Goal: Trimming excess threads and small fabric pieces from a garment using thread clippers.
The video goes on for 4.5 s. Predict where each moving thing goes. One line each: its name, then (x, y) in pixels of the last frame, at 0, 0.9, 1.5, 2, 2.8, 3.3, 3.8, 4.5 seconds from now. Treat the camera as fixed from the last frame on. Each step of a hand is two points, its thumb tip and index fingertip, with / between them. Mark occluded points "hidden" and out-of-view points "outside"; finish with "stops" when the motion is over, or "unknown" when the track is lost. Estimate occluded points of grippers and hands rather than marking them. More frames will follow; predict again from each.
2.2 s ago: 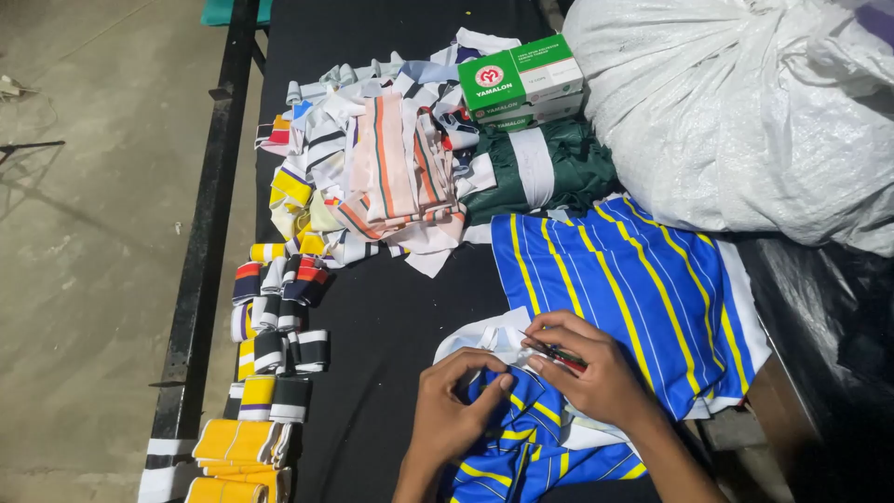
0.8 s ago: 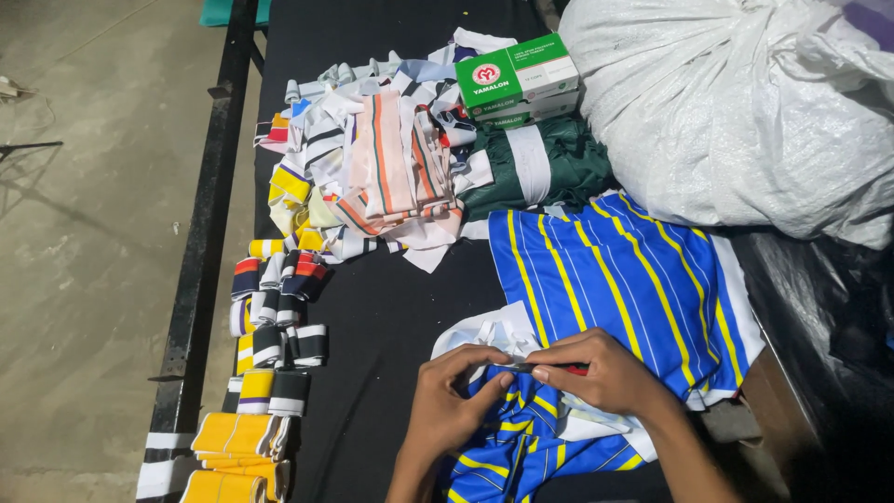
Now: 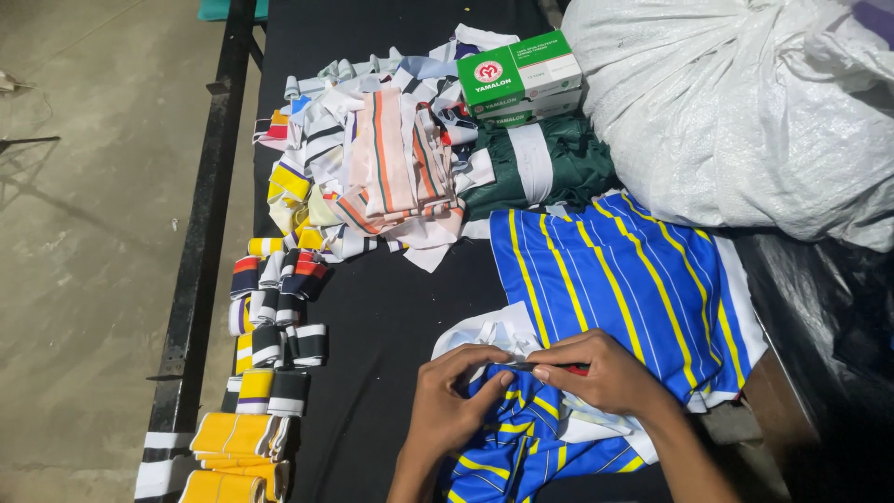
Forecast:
left hand: (512, 373)/(510, 360) (513, 373)/(516, 361) (517, 379)/(519, 366) (521, 382)/(523, 366) (521, 382)/(522, 364) (520, 381)/(521, 361) (525, 384)/(527, 361) (525, 389)/(518, 341)
right hand: (536, 376)/(525, 359) (535, 377)/(522, 361) (533, 380)/(520, 366) (531, 381)/(518, 369) (530, 381)/(516, 374) (537, 379)/(523, 367) (530, 380)/(539, 393) (528, 369)/(530, 359)

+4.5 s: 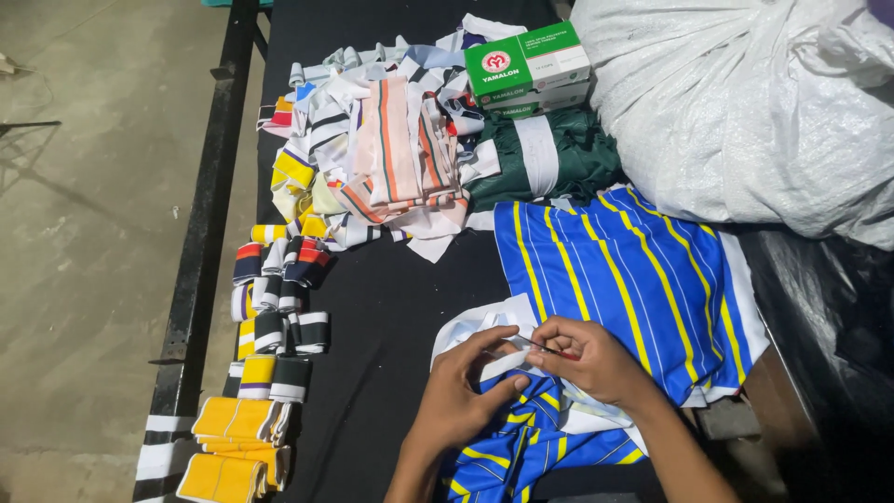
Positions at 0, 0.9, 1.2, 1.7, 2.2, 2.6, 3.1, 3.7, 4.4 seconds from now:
left hand: (527, 379)/(521, 332) (489, 362)/(514, 366) (510, 362)/(511, 355) (510, 364)/(509, 359) (513, 365)/(512, 349) (518, 366)/(519, 350) stops

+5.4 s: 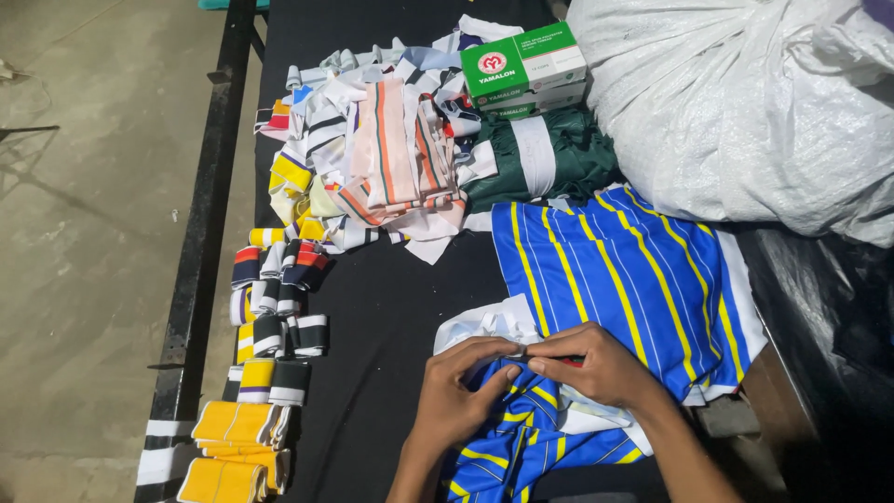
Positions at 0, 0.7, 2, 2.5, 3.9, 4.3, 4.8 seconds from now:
left hand: (519, 367)/(519, 349) (521, 369)/(522, 351) (498, 369)/(500, 375) (510, 366)/(511, 356) stops
right hand: (532, 367)/(520, 352) (534, 369)/(519, 355) (537, 361)/(537, 360) (541, 367)/(531, 361) (538, 368)/(525, 359) stops

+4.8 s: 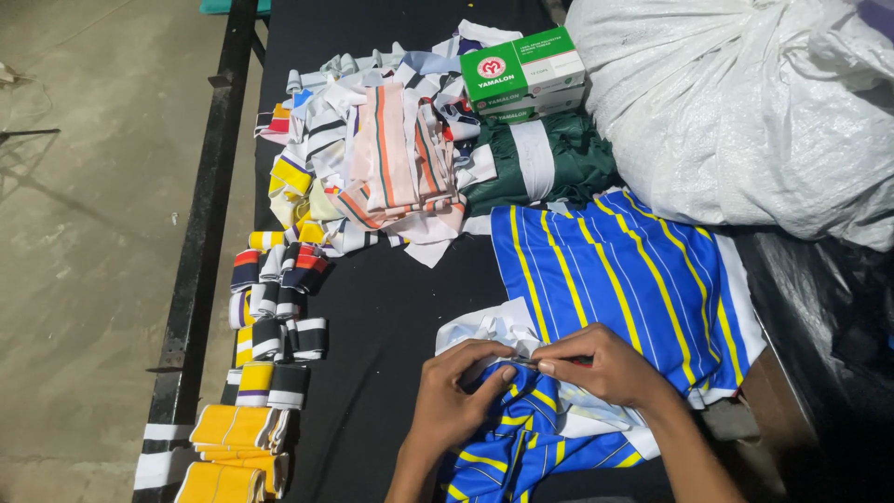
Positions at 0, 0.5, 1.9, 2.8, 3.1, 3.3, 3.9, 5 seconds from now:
left hand: (514, 368)/(512, 352) (518, 369)/(519, 354) (518, 380)/(533, 374) (490, 374)/(512, 372) (506, 378)/(519, 375) (518, 383)/(516, 379) (508, 369)/(508, 353) (511, 364)/(511, 350)
right hand: (541, 369)/(526, 359) (535, 371)/(520, 359) (531, 374)/(523, 351) (539, 376)/(538, 374) (532, 372)/(535, 374) (531, 367)/(533, 370) (540, 374)/(524, 372) (532, 368)/(520, 353)

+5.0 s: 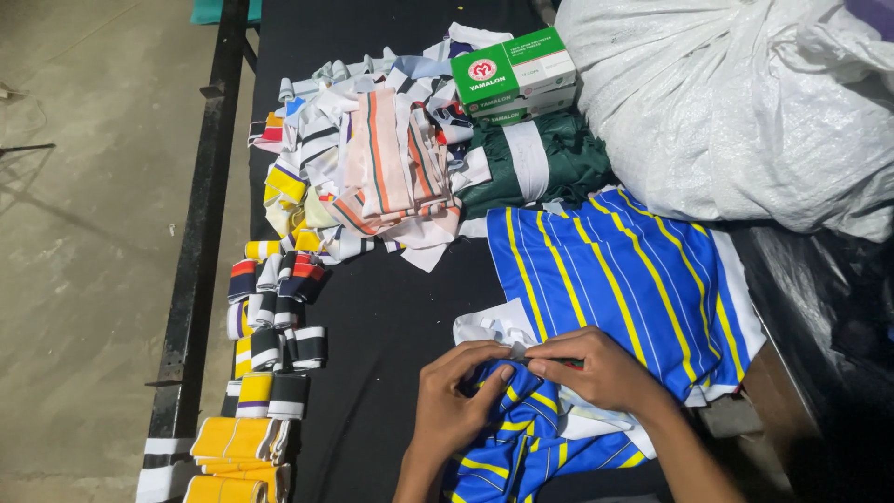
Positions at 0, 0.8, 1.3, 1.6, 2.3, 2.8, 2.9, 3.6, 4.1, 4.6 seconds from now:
left hand: (510, 367)/(510, 352) (507, 365)/(508, 350) (513, 367)/(513, 352) (514, 368)/(514, 353) (517, 371)/(517, 356) (517, 372)/(516, 355) (518, 373)/(519, 355) (522, 375)/(522, 357) (525, 379)/(525, 357) (528, 381)/(528, 362)
right hand: (532, 370)/(520, 355) (536, 367)/(524, 356) (534, 369)/(520, 359) (533, 369)/(520, 357) (533, 370)/(519, 361) (538, 368)/(524, 363) (536, 371)/(521, 363) (534, 373)/(519, 367) (533, 372)/(552, 396) (534, 374)/(560, 395)

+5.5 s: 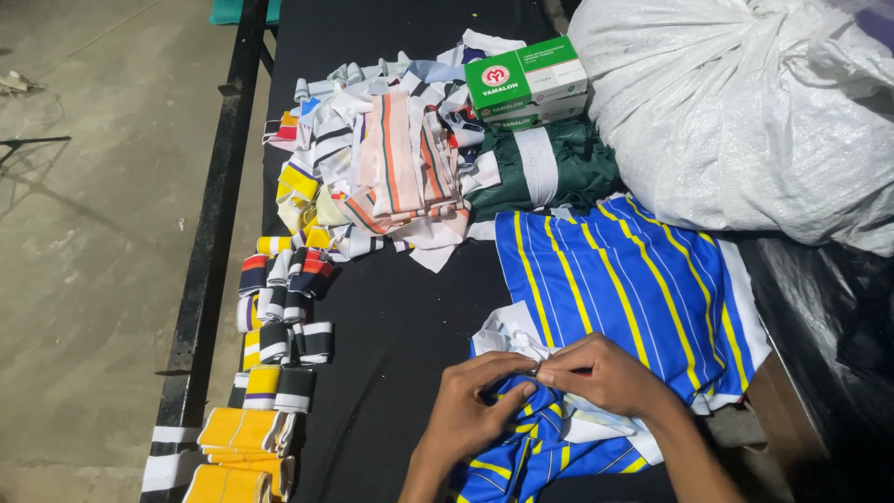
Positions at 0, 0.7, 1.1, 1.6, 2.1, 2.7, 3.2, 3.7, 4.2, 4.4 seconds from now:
red-handled thread clippers: (560, 369) (579, 359) (558, 354) (577, 350) (569, 346) (583, 338) (566, 365) (557, 363) stops
left hand: (536, 385)/(536, 364) (513, 370)/(524, 354) (521, 372)/(522, 341) (496, 369)/(493, 375) (509, 373)/(519, 368) (506, 369)/(513, 367) (510, 368)/(509, 361) (515, 372)/(513, 359) stops
right hand: (538, 377)/(573, 395) (564, 367)/(544, 373) (524, 371)/(525, 358) (552, 368)/(557, 369) (547, 364)/(554, 368) (553, 346)/(540, 330) (544, 374)/(525, 364) (540, 373)/(526, 356) stops

